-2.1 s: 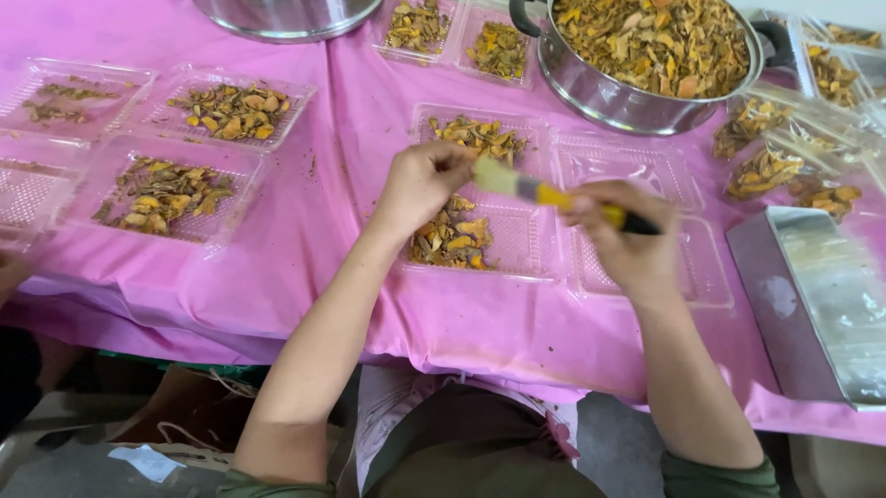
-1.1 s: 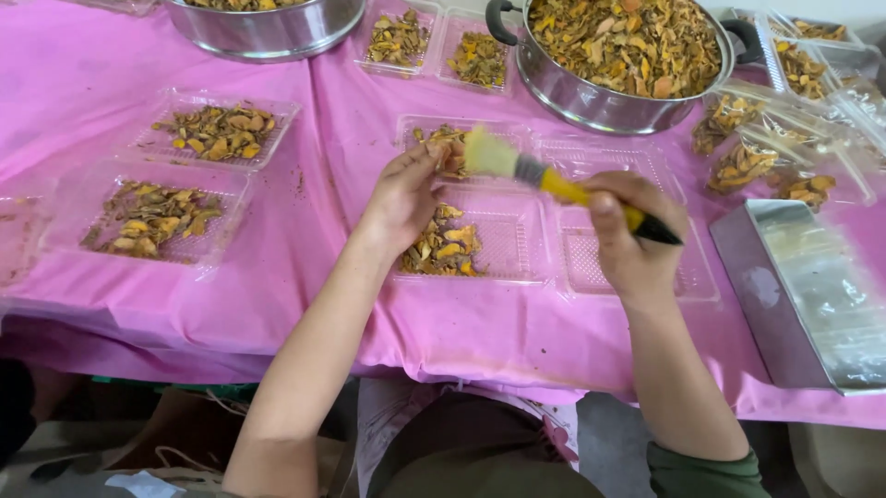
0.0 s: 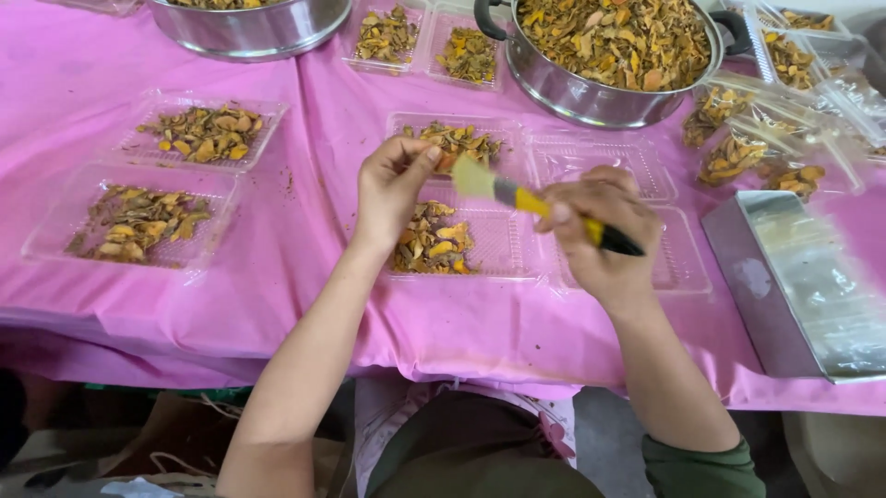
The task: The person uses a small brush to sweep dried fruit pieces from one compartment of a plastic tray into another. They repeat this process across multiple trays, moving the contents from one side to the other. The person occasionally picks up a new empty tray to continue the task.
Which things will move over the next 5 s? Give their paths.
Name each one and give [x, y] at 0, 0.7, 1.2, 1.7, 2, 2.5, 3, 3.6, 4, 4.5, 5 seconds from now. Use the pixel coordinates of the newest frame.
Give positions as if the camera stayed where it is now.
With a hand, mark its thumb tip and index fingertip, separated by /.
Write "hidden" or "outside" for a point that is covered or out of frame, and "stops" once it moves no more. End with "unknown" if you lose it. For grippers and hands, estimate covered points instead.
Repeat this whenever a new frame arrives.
yellow and black paintbrush: [540, 206] [646, 164] [644, 157] [586, 172] [543, 193] [549, 201] [547, 202] [543, 201] [534, 197] [627, 158] [623, 158]
orange-brown dried slice: [446, 162] [607, 255] stops
broad yellow dried slice: hidden hidden hidden [473, 185] [446, 149] [459, 163] [449, 173] [458, 172] [447, 158] [544, 225] [616, 274]
left hand: [448, 152]/[450, 154] [542, 204]/[534, 234] [469, 253]/[453, 238] [461, 186]/[474, 178] [441, 156]/[452, 154] [445, 172]/[444, 181] [441, 170]/[451, 175] [452, 172]/[464, 156] [438, 163]/[439, 128] [530, 216]/[558, 215] [429, 211]/[441, 212]
right hand: [543, 214]/[539, 213] [672, 153]/[665, 167] [663, 145]/[651, 165] [596, 176]/[585, 182] [554, 205]/[546, 203] [554, 209]/[554, 204] [579, 187]/[557, 193] [559, 190]/[548, 190] [537, 213]/[534, 208] [650, 167]/[645, 167] [640, 164]/[629, 168]

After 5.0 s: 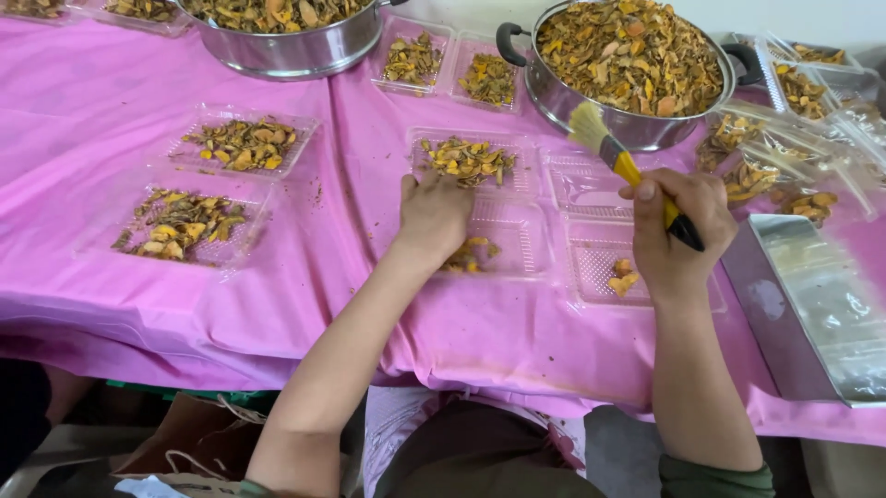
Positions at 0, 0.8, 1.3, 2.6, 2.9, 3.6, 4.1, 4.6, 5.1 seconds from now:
yellow and black paintbrush: [633, 174] [578, 202] [559, 212] [639, 199] [641, 191] [556, 216] [568, 208] [570, 206] [565, 220]
small tan dried slice: hidden [471, 195] [480, 170] [559, 223] [661, 255] [661, 255] hidden hidden hidden
left hand: [445, 222]/[456, 223] [465, 202]/[465, 204] [471, 175]/[478, 169] [557, 217]/[530, 246] [506, 227]/[516, 234] [474, 192]/[485, 189] [477, 184]/[482, 167] stops
right hand: [649, 180]/[639, 184] [591, 193]/[583, 197] [561, 218]/[557, 217] [679, 199]/[657, 197] [679, 192]/[660, 194] [573, 207]/[569, 211] [576, 212]/[572, 210] [576, 212]/[571, 211] [563, 225]/[561, 225]

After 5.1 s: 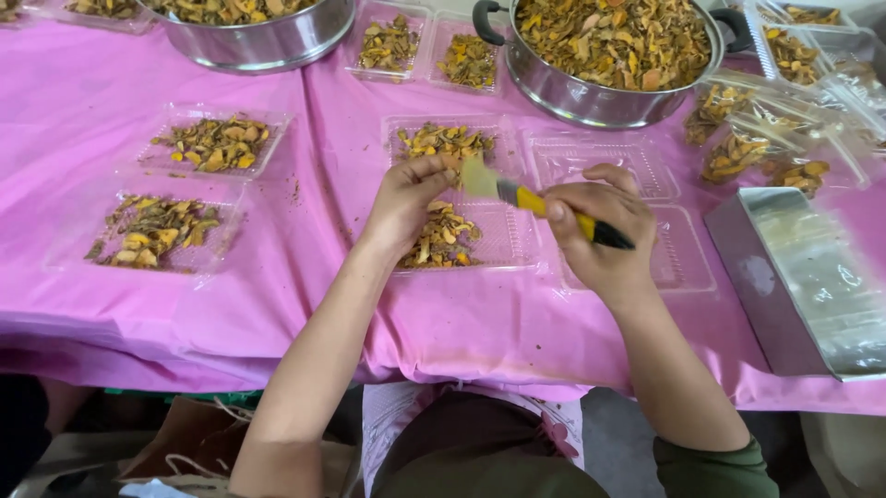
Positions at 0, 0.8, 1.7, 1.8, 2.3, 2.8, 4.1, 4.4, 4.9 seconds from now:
yellow and black paintbrush: [540, 205] [623, 164] [557, 198] [539, 198] [550, 191] [567, 200] [550, 199] [563, 201] [549, 215]
small yellow dried slice: [458, 169] [571, 263] stops
left hand: [453, 173]/[460, 158] [498, 231]/[502, 217] [456, 184]/[460, 171] [456, 183]/[464, 169] [456, 182]/[469, 162] [448, 203]/[466, 193] [458, 173]/[467, 157] [467, 186]/[470, 158] [460, 172]/[462, 147]
right hand: [538, 210]/[537, 210] [643, 150]/[634, 167] [560, 196]/[558, 196] [558, 190]/[555, 197] [559, 191]/[556, 193] [572, 180]/[569, 191] [569, 181]/[559, 191] [589, 176]/[579, 185] [554, 197]/[552, 203]

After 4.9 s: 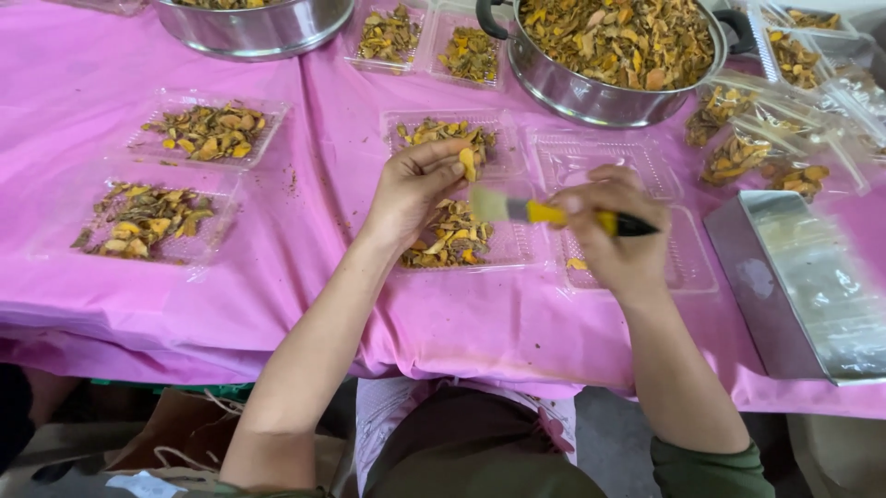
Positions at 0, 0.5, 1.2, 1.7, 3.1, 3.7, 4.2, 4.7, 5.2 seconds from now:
yellow and black paintbrush: [556, 214] [682, 165] [624, 179] [539, 223] [569, 201] [637, 171] [615, 181] [558, 203] [544, 220]
oblong yellow dried slice: [468, 163] [567, 209] [610, 279] stops
small yellow dried chip: hidden hidden [482, 224] [472, 183] [471, 164] [622, 262] hidden hidden hidden
left hand: [466, 168]/[469, 143] [554, 206]/[575, 196] [470, 215]/[468, 225] [461, 180]/[465, 176] [471, 163]/[483, 170] [438, 211]/[448, 223] [418, 203]/[426, 214] [459, 176]/[465, 172] [461, 186]/[468, 180]
right hand: [563, 197]/[560, 202] [722, 153]/[703, 167] [648, 161]/[639, 173] [546, 209]/[549, 204] [583, 194]/[580, 196] [668, 162]/[660, 173] [626, 172]/[625, 178] [560, 198]/[558, 204] [544, 207]/[546, 211]

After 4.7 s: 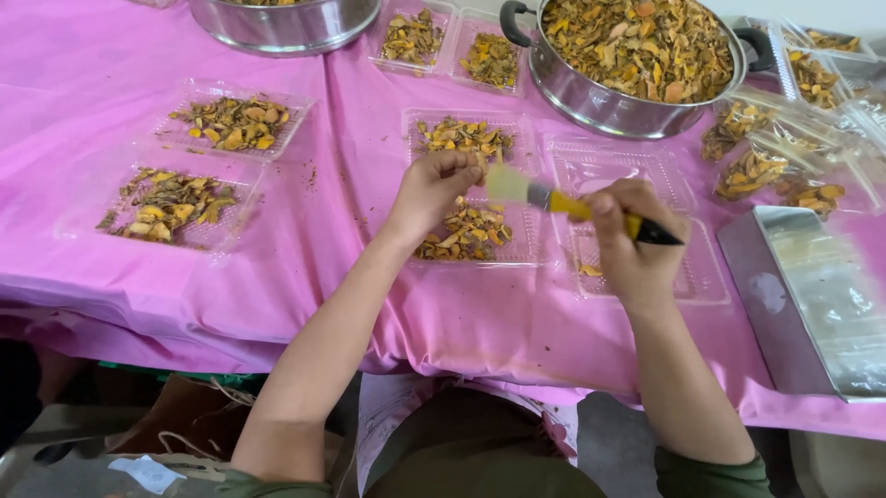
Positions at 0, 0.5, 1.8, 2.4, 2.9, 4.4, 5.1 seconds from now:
yellow and black paintbrush: [576, 206] [561, 222] [680, 178] [663, 180] [603, 203] [567, 195] [564, 203]
narrow tan dried slice: [480, 166] [483, 173] [567, 223] [634, 271] hidden hidden hidden
small orange dried slice: hidden hidden hidden hidden [479, 207] [484, 159] [480, 148]
left hand: [475, 177]/[481, 174] [477, 187]/[484, 181] [564, 222]/[553, 230] [472, 230]/[476, 233] [468, 205]/[475, 220] [487, 176]/[498, 165] [481, 162]/[483, 127]
right hand: [578, 201]/[575, 207] [561, 210]/[563, 214] [718, 160]/[701, 178] [692, 163]/[682, 181] [619, 185]/[610, 199] [584, 192]/[580, 197] [568, 199]/[568, 195]

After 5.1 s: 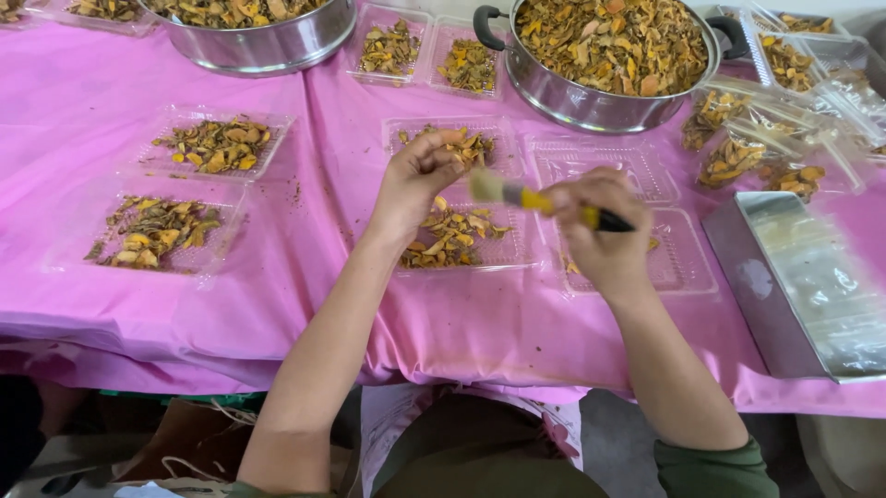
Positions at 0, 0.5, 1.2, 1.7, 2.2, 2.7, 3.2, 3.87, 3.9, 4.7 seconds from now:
yellow and black paintbrush: [544, 203] [664, 161] [601, 183] [575, 195] [512, 220] [515, 208] [639, 178] [596, 187] [586, 190] [561, 187]
small orange dried slice: [461, 154] [562, 234] hidden hidden hidden hidden hidden hidden hidden hidden
small brown dried slice: hidden hidden hidden [464, 202] [456, 162] [447, 157] hidden hidden hidden hidden
bright orange-yellow dried slice: hidden hidden hidden hidden hidden hidden hidden [480, 214] [480, 213] [475, 167]
left hand: [463, 167]/[463, 133] [545, 221]/[569, 225] [469, 206]/[464, 211] [474, 210]/[475, 206] [452, 176]/[454, 140] [454, 158]/[457, 130] [532, 226]/[566, 208] [471, 220]/[464, 221] [470, 219]/[464, 220] [467, 176]/[476, 174]
right hand: [548, 199]/[548, 196] [694, 151]/[685, 166] [613, 167]/[612, 178] [583, 178]/[583, 190] [522, 219]/[524, 220] [536, 208]/[533, 207] [670, 170]/[659, 177] [610, 172]/[609, 187] [594, 177]/[597, 189] [570, 178]/[567, 188]

